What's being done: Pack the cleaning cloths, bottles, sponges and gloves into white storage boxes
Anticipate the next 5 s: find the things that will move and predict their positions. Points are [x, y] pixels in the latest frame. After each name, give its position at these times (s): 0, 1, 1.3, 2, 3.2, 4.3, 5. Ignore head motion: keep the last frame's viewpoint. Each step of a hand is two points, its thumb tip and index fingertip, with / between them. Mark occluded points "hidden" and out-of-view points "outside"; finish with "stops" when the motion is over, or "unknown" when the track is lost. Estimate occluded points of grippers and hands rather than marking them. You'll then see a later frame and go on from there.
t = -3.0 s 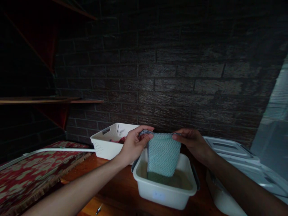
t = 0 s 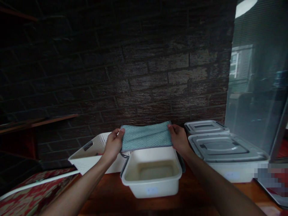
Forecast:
teal cleaning cloth: [146, 137] [146, 139] [146, 138] [147, 144] stops
left hand: [126, 130]/[125, 135] [126, 131]/[124, 136] [126, 131]/[124, 136] [121, 134]/[123, 137] [121, 133]/[123, 135] stops
right hand: [167, 126]/[168, 133] [167, 129]/[171, 139] [168, 129]/[170, 138] [168, 134]/[165, 137] [175, 127]/[174, 134] [171, 128]/[174, 136] [170, 130]/[172, 136]

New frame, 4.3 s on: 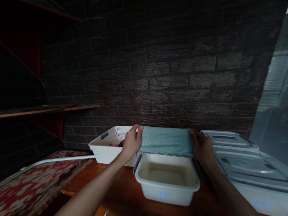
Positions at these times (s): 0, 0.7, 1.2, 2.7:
teal cleaning cloth: [166, 142] [165, 142] [166, 143] [165, 167]
left hand: [143, 128]/[143, 131] [141, 127]/[141, 132] [143, 128]/[142, 133] [154, 149]/[151, 154]
right hand: [191, 132]/[192, 142] [190, 134]/[191, 141] [190, 130]/[192, 139] [178, 149]/[180, 152]

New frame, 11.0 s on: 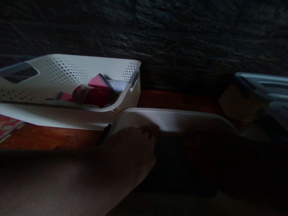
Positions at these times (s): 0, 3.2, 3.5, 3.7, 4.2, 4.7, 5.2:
teal cleaning cloth: [171, 165] [173, 176] [173, 181] stops
red patterned container with white label: [90, 97] [90, 97] [90, 97] [90, 97] [90, 97] [90, 97] [86, 91]
left hand: [146, 156]/[141, 162] [142, 158]/[134, 161] [151, 196]/[137, 187] outside/[165, 184] [137, 209]/[134, 131] unknown

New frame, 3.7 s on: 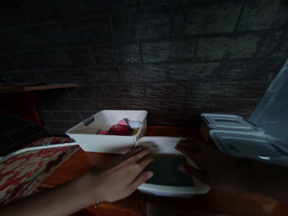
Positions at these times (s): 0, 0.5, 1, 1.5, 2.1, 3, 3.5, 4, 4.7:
red patterned container with white label: [119, 130] [119, 130] [119, 130] [118, 129] [111, 112] [160, 106] [161, 111] [159, 107] [160, 108]
left hand: [151, 173]/[158, 163] [147, 174]/[148, 138] [137, 141]/[144, 141] [114, 135]/[123, 129] [105, 119]/[112, 109] [155, 94]/[158, 92] [166, 106]/[156, 89] [155, 103]/[151, 86] [151, 107]/[148, 91]
right hand: [183, 169]/[175, 151] [185, 172]/[179, 146] [175, 148]/[169, 134] [115, 132]/[117, 127] [112, 113]/[113, 108] [166, 107]/[162, 86] unknown

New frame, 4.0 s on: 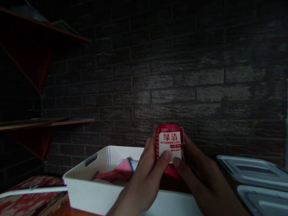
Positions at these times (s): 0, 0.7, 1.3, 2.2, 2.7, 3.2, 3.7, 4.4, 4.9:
left hand: [166, 150]/[161, 131] [161, 155]/[158, 135] [163, 164]/[162, 137] [169, 163]/[165, 132] [167, 159]/[158, 132] [166, 155]/[159, 132] [165, 146]/[162, 133] [169, 148]/[165, 131] [157, 139]/[162, 131]
right hand: [178, 162]/[179, 132] [176, 167]/[180, 132] [178, 169]/[181, 132] [177, 168]/[182, 133] [177, 167]/[183, 133] [177, 166]/[184, 132] [176, 165]/[180, 135] [173, 164]/[178, 136] [172, 165]/[170, 143]

